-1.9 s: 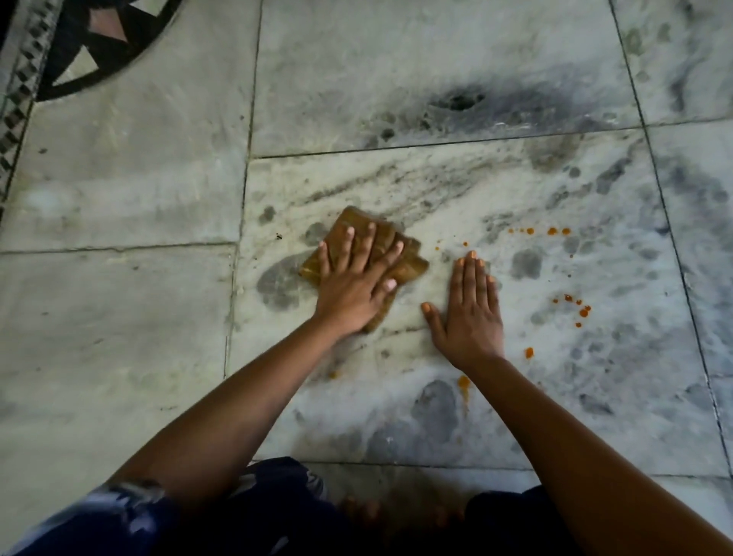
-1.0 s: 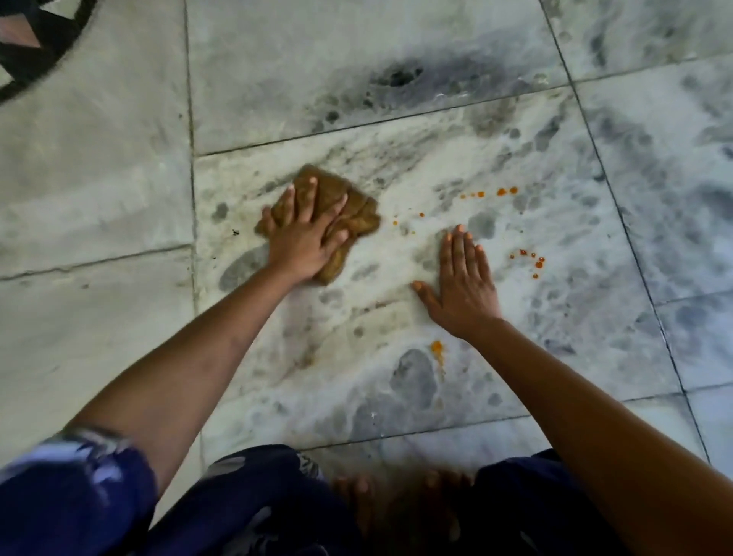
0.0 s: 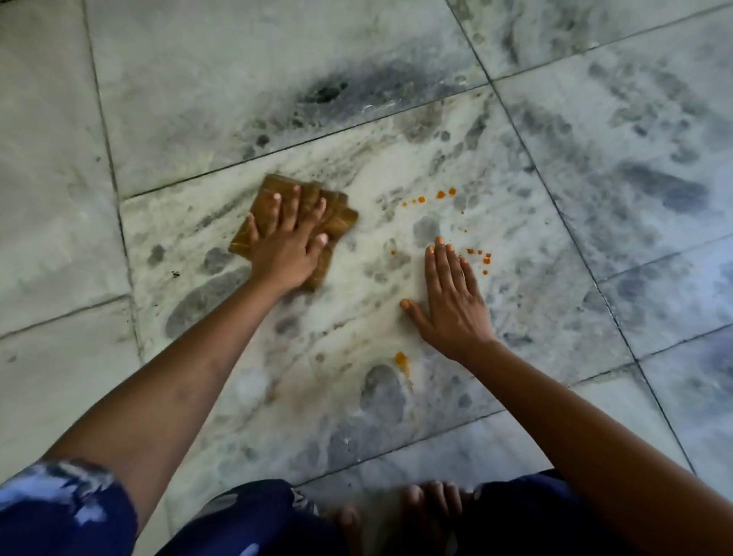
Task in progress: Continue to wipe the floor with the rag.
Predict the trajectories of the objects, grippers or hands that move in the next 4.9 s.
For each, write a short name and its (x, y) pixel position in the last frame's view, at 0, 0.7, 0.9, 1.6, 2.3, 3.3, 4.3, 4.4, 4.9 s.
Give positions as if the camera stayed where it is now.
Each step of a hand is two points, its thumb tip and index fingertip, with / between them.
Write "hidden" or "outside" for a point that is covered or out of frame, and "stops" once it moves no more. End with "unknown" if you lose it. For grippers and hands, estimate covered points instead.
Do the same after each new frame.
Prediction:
brown patterned rag: (293, 226) (357, 200) (375, 233) (384, 216) (430, 180) (437, 211) (400, 262) (399, 223) (391, 239)
left hand: (323, 231)/(319, 198) (391, 214)/(384, 175) (404, 261)/(402, 219) (409, 239)/(406, 205) (452, 183)/(459, 168) (467, 231)/(471, 190) (429, 276)/(424, 236) (430, 232)/(421, 194) (416, 251)/(417, 218)
right hand: (404, 295)/(433, 250) (501, 298)/(539, 254) (498, 293)/(528, 253) (498, 294)/(527, 254) (496, 294)/(526, 256) (509, 316)/(545, 277) stops

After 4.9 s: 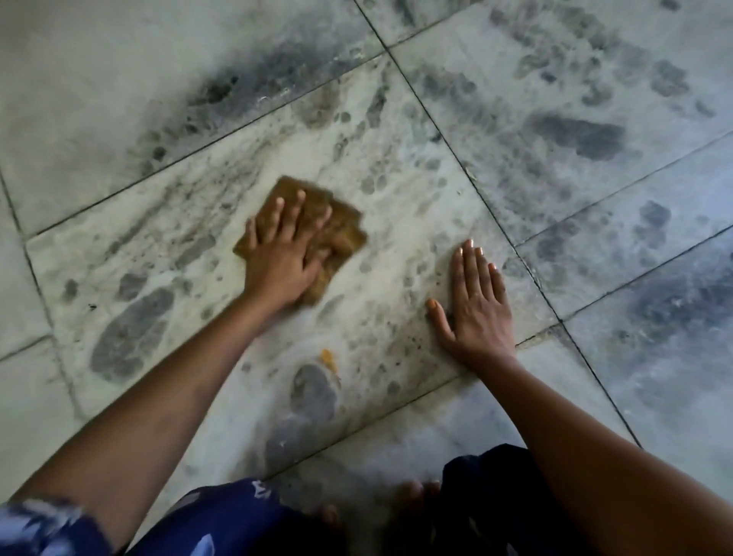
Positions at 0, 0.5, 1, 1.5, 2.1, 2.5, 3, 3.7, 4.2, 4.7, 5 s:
brown patterned rag: (301, 236) (316, 310) (338, 360) (313, 315) (311, 342) (280, 297) (229, 323) (173, 350) (144, 364) (132, 373) (196, 332)
left hand: (328, 245)/(326, 209) (337, 335)/(344, 292) (370, 391)/(379, 346) (347, 341)/(344, 297) (350, 368)/(347, 324) (316, 316)/(311, 274) (261, 328)/(254, 288) (211, 355)/(191, 322) (175, 362)/(155, 330) (161, 378)/(146, 344) (229, 350)/(221, 313)
right hand: (432, 296)/(461, 248) (432, 298)/(462, 250) (391, 321)/(403, 268) (381, 329)/(390, 277) (380, 330)/(391, 276) (378, 330)/(390, 277) (336, 346)/(345, 289) (305, 354)/(310, 296) stops

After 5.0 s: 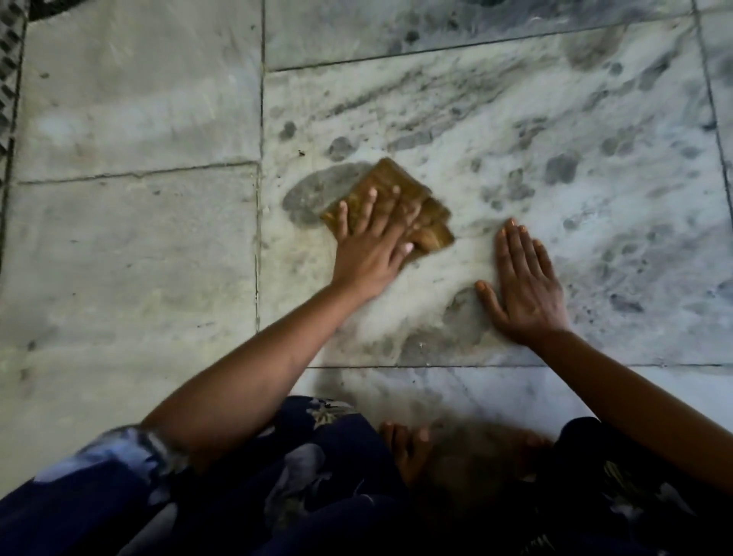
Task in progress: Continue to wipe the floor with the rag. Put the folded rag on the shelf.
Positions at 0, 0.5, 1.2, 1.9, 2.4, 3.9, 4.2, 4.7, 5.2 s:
brown patterned rag: (386, 213) (353, 139) (347, 152) (450, 294) (442, 125) hidden hidden hidden hidden
left hand: (410, 242)/(411, 208) (389, 157)/(377, 121) (377, 169)/(375, 133) (456, 292)/(463, 273) (425, 70)/(447, 88) unknown
right hand: (479, 276)/(505, 231) (479, 274)/(509, 229) (528, 272)/(563, 232) (541, 275)/(565, 227) (572, 127)/(586, 63) unknown

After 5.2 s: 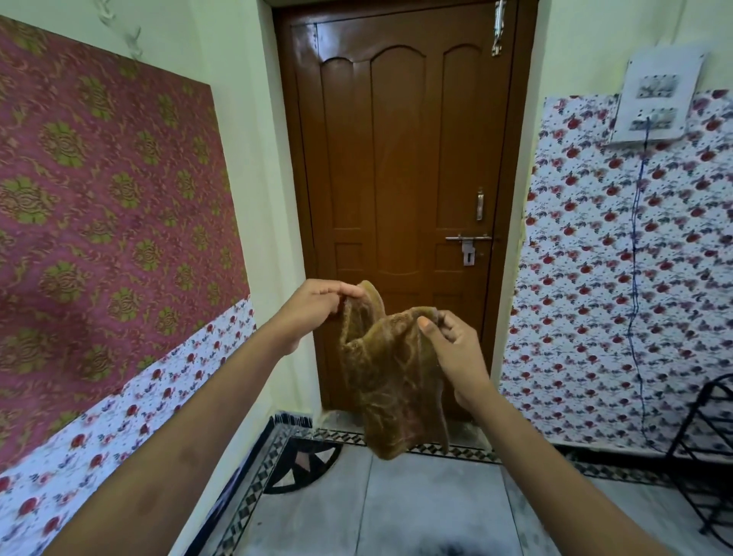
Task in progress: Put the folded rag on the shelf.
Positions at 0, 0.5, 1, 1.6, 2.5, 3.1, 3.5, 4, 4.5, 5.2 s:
brown patterned rag: (393, 373) (412, 345) (413, 408) (413, 462) (431, 443) (440, 446) (452, 353) (411, 409) (422, 419) (404, 392)
left hand: (334, 299)/(366, 297) (344, 286)/(335, 291) (373, 342)/(375, 336) (424, 363)/(426, 348) (379, 375)/(396, 366) (424, 371)/(459, 380) (415, 309)/(437, 273) (358, 363)/(385, 338) (442, 392)/(430, 378) (387, 388)/(389, 368)
right hand: (421, 318)/(415, 316) (491, 298)/(487, 298) (453, 339)/(455, 346) (430, 364)/(418, 359) (425, 366)/(428, 363) (455, 343)/(451, 344) (514, 383)/(445, 392) (448, 427)/(451, 421) (470, 358)/(418, 384) (423, 390)/(413, 404)

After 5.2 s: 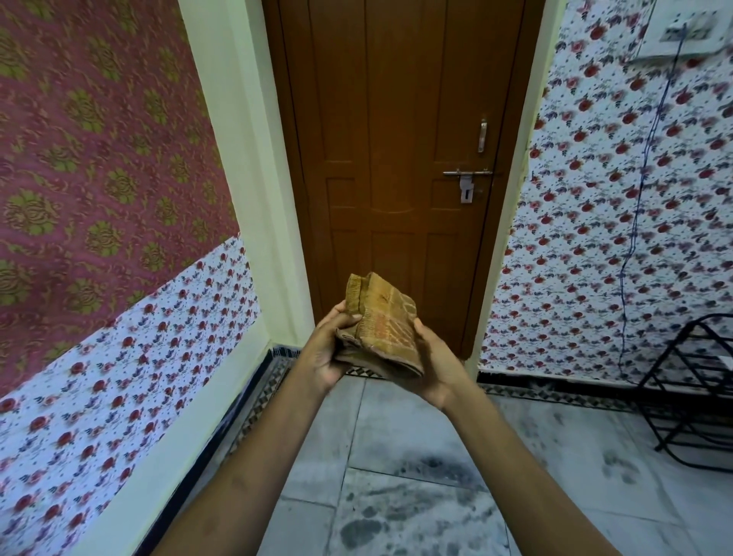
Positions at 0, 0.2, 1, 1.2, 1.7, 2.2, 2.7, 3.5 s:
brown patterned rag: (380, 324) (386, 343) (476, 379) (567, 392) outside outside outside outside
left hand: (363, 321)/(366, 302) (358, 324)/(367, 321) (460, 363)/(447, 340) (551, 375)/(532, 351) outside/(716, 353) outside outside outside
right hand: (399, 323)/(390, 336) (400, 333)/(399, 334) (492, 365)/(489, 367) (583, 379)/(576, 380) outside outside outside outside

